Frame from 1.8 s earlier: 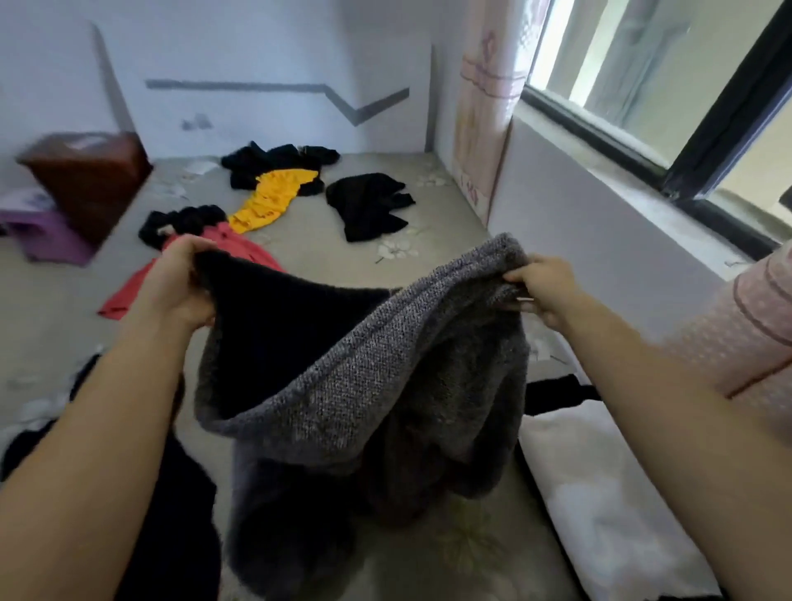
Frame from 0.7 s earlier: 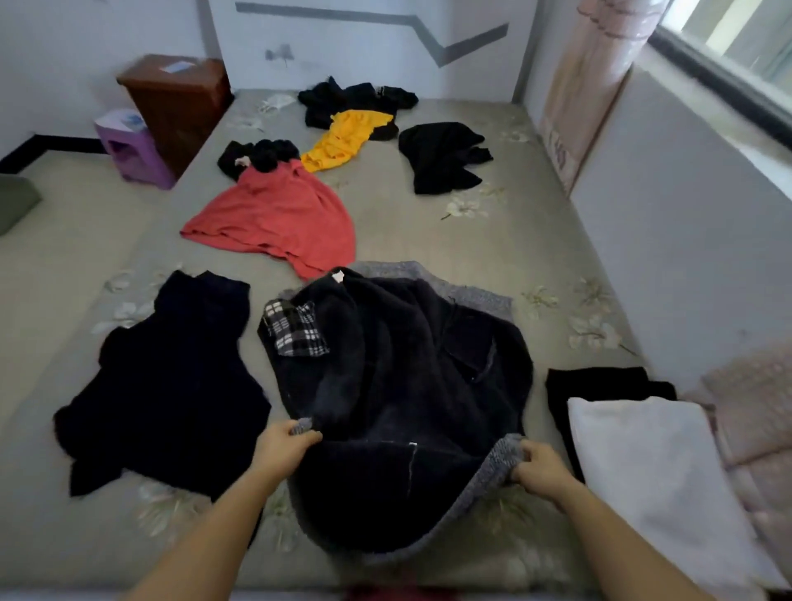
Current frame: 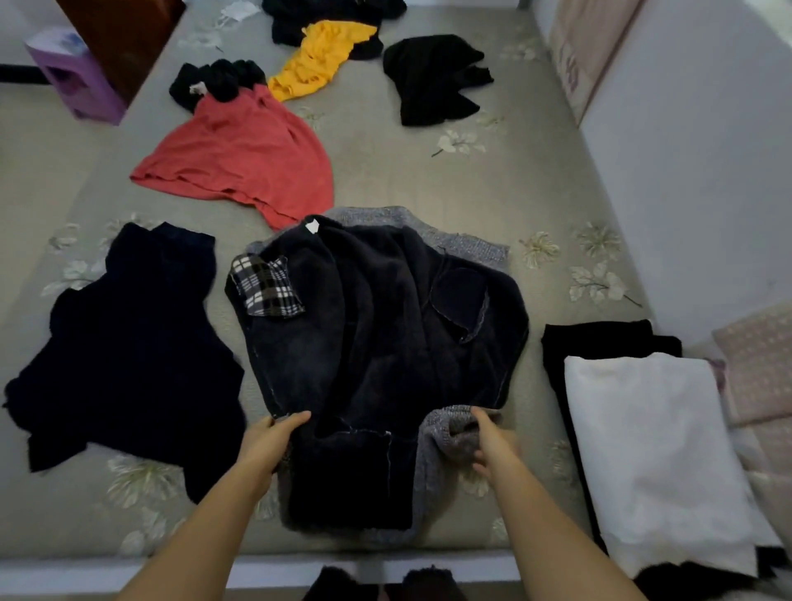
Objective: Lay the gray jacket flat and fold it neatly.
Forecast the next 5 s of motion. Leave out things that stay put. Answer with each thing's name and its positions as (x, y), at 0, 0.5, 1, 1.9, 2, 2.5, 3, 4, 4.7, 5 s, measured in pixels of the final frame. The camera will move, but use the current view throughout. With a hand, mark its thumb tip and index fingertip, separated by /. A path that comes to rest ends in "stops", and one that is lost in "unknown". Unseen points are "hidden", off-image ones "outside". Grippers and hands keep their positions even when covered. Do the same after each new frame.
gray hooded jacket: (377, 359) (385, 352) (378, 340) (359, 312) (358, 302) (370, 290) (376, 271) (372, 320) (362, 339) (362, 340)
left hand: (312, 412)/(301, 415) (278, 438)/(278, 450) (368, 415)/(385, 396) (267, 272)/(263, 273) (264, 246)/(262, 248) (341, 241)/(343, 243) (315, 191)/(316, 188) (252, 326)/(251, 295) (338, 454)/(349, 420) (355, 484)/(356, 466)
right hand: (469, 404)/(476, 432) (485, 413)/(484, 416) (389, 387)/(380, 396) (356, 286)/(373, 275) (372, 267)/(376, 275) (390, 231)/(390, 239) (445, 198)/(444, 203) (389, 383)/(387, 358) (404, 432)/(400, 432) (400, 450)/(393, 437)

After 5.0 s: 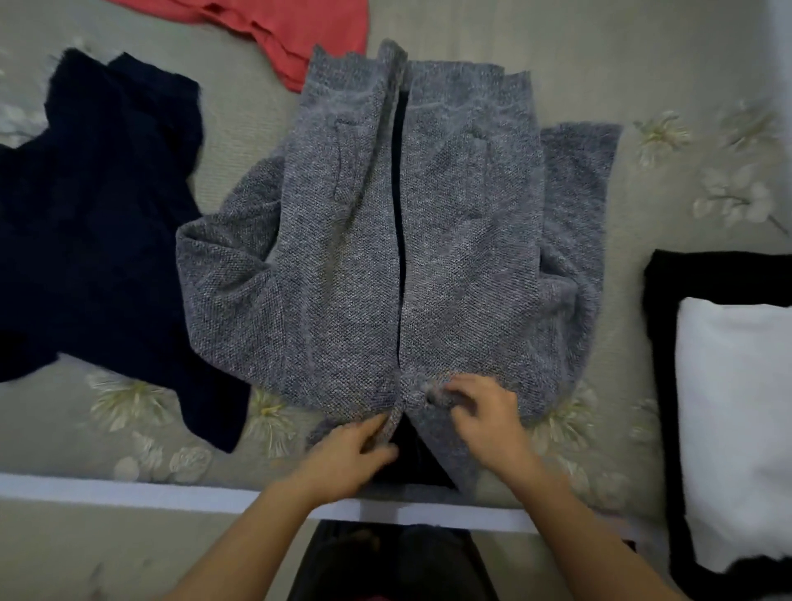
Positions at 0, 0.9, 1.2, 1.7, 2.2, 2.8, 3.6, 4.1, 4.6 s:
gray hooded jacket: (408, 254) (412, 235) (405, 233) (410, 257) (414, 321) (406, 288) (414, 264) (420, 237) (416, 239)
left hand: (392, 440)/(391, 413) (311, 300)/(350, 306) (382, 407)/(387, 336) (373, 441)/(359, 429) (354, 299)/(361, 290) (385, 222)/(380, 227) (427, 186)/(421, 190) (312, 112)/(310, 119) (369, 147)/(341, 97)
right hand: (453, 405)/(441, 385) (559, 307)/(532, 310) (455, 390)/(456, 341) (487, 414)/(459, 394) (457, 281)/(453, 292) (415, 245)/(414, 246) (444, 173)/(455, 190) (533, 120)/(539, 127) (483, 139)/(512, 102)

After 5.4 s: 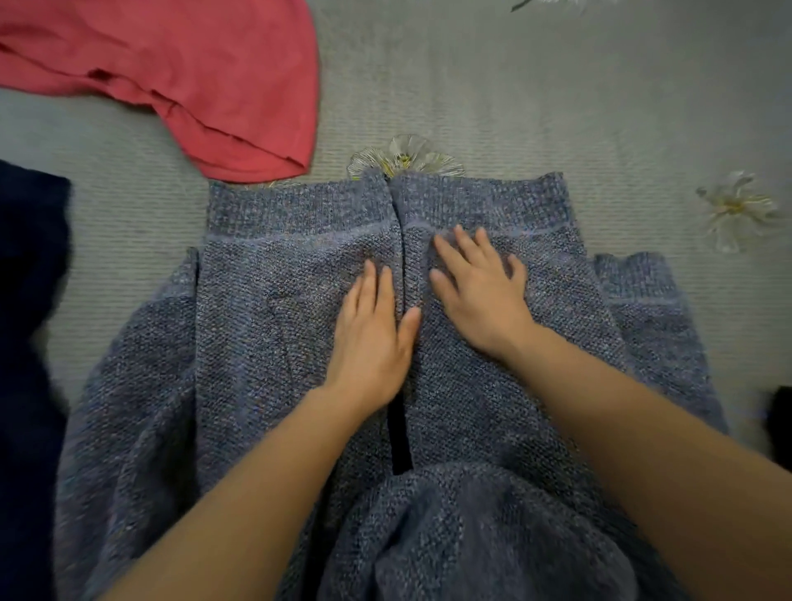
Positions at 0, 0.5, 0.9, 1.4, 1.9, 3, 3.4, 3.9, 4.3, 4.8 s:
gray hooded jacket: (415, 421) (429, 487) (423, 485) (475, 563) (417, 570) (417, 522) (365, 599) outside (409, 536) (419, 564)
left hand: (415, 306)/(382, 259) (489, 366)/(464, 319) outside/(581, 541) outside outside (18, 543)/(10, 520) outside outside outside/(352, 560) outside
right hand: (435, 266)/(438, 229) (610, 366)/(618, 325) (696, 492)/(706, 488) outside (530, 519)/(501, 438) outside/(201, 578) outside/(208, 564) outside/(205, 581) (503, 422)/(466, 422) (481, 307)/(490, 298)

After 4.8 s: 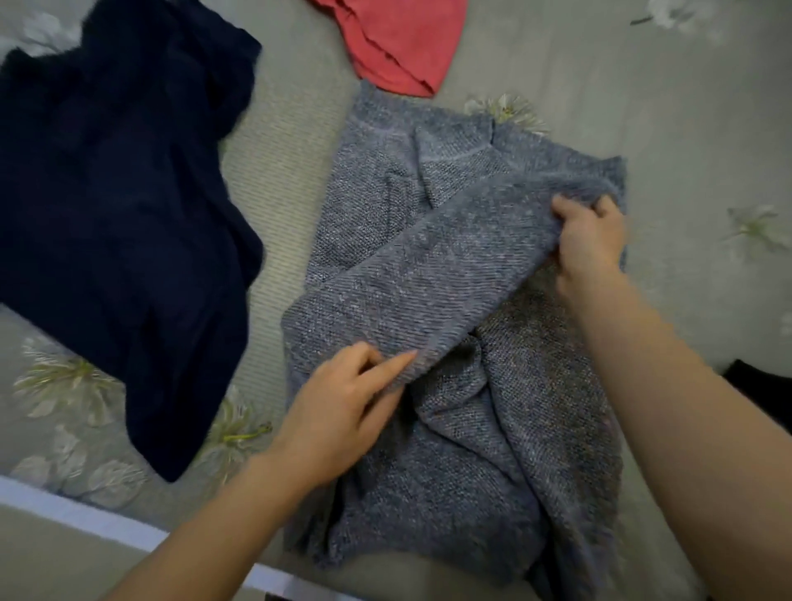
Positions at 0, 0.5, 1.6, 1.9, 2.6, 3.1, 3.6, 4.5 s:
gray hooded jacket: (458, 341) (461, 336) (464, 339) (468, 391) (419, 563) (417, 476) (440, 420) (423, 427)
left hand: (401, 386)/(412, 350) (396, 407)/(373, 344) (347, 515)/(394, 467) (370, 526)/(328, 551) (332, 515)/(301, 496) (330, 369)/(293, 357) (314, 255)/(316, 268) (413, 491)/(394, 417)
right hand: (548, 203)/(557, 196) (435, 340)/(460, 287) (521, 547)/(494, 474) (522, 562)/(515, 546) (558, 563)/(545, 499) (575, 368)/(601, 368) (606, 361)/(606, 368) (574, 545)/(584, 586)

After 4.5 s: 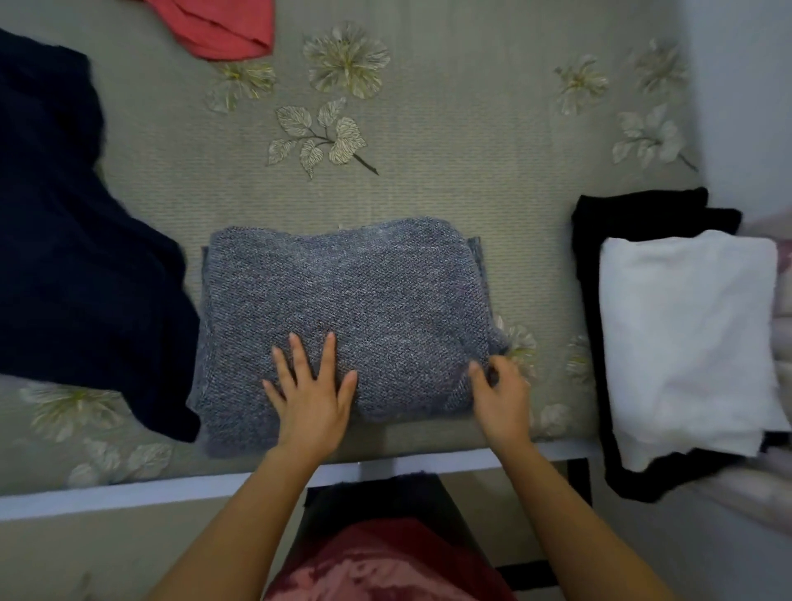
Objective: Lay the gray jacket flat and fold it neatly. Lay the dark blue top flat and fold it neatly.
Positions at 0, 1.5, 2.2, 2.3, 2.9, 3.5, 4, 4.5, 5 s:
gray hooded jacket: (346, 328) (354, 331) (373, 332) (372, 331) (507, 366) (714, 362) (652, 340) (664, 335) (651, 258)
left hand: (353, 371)/(327, 331) (328, 368)/(305, 327) (232, 362)/(215, 370) (238, 368)/(231, 371) (444, 361)/(452, 345) outside (705, 364)/(713, 315) (698, 358)/(696, 320) (429, 363)/(406, 331)
right hand: (472, 362)/(479, 381) (428, 337)/(428, 315) (457, 340)/(474, 336) (457, 344)/(472, 339) (649, 469)/(666, 475) outside (757, 460)/(742, 469) (750, 450)/(791, 449) (498, 386)/(515, 353)

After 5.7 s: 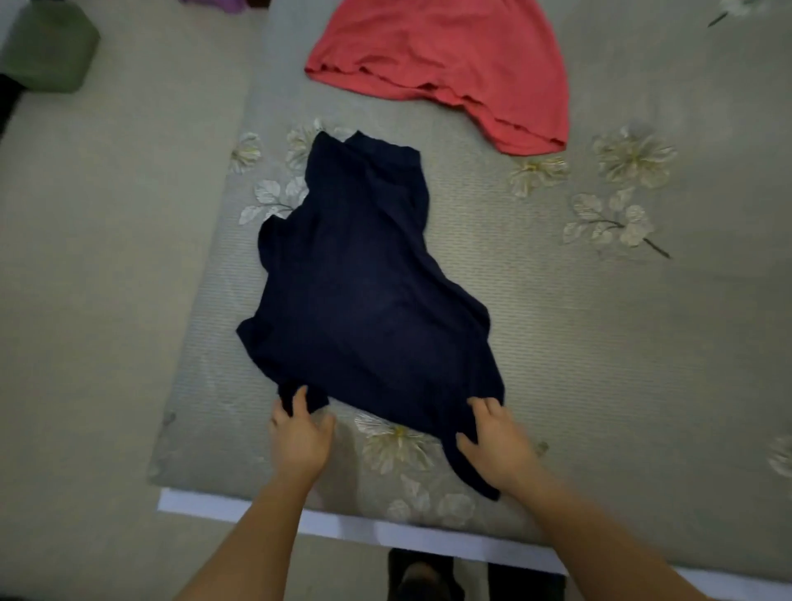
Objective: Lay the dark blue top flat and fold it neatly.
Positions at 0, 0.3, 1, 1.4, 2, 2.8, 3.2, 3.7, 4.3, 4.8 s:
dark blue top: (371, 304) (367, 297) (408, 318) (518, 380) outside outside (762, 230) (709, 178) outside (609, 108)
left hand: (327, 409)/(300, 385) (290, 335)/(247, 330) (363, 387)/(371, 379) (471, 338)/(455, 311) unknown
right hand: (455, 426)/(468, 391) (412, 416)/(422, 375) (416, 306)/(414, 298) (541, 303)/(524, 284) outside unknown

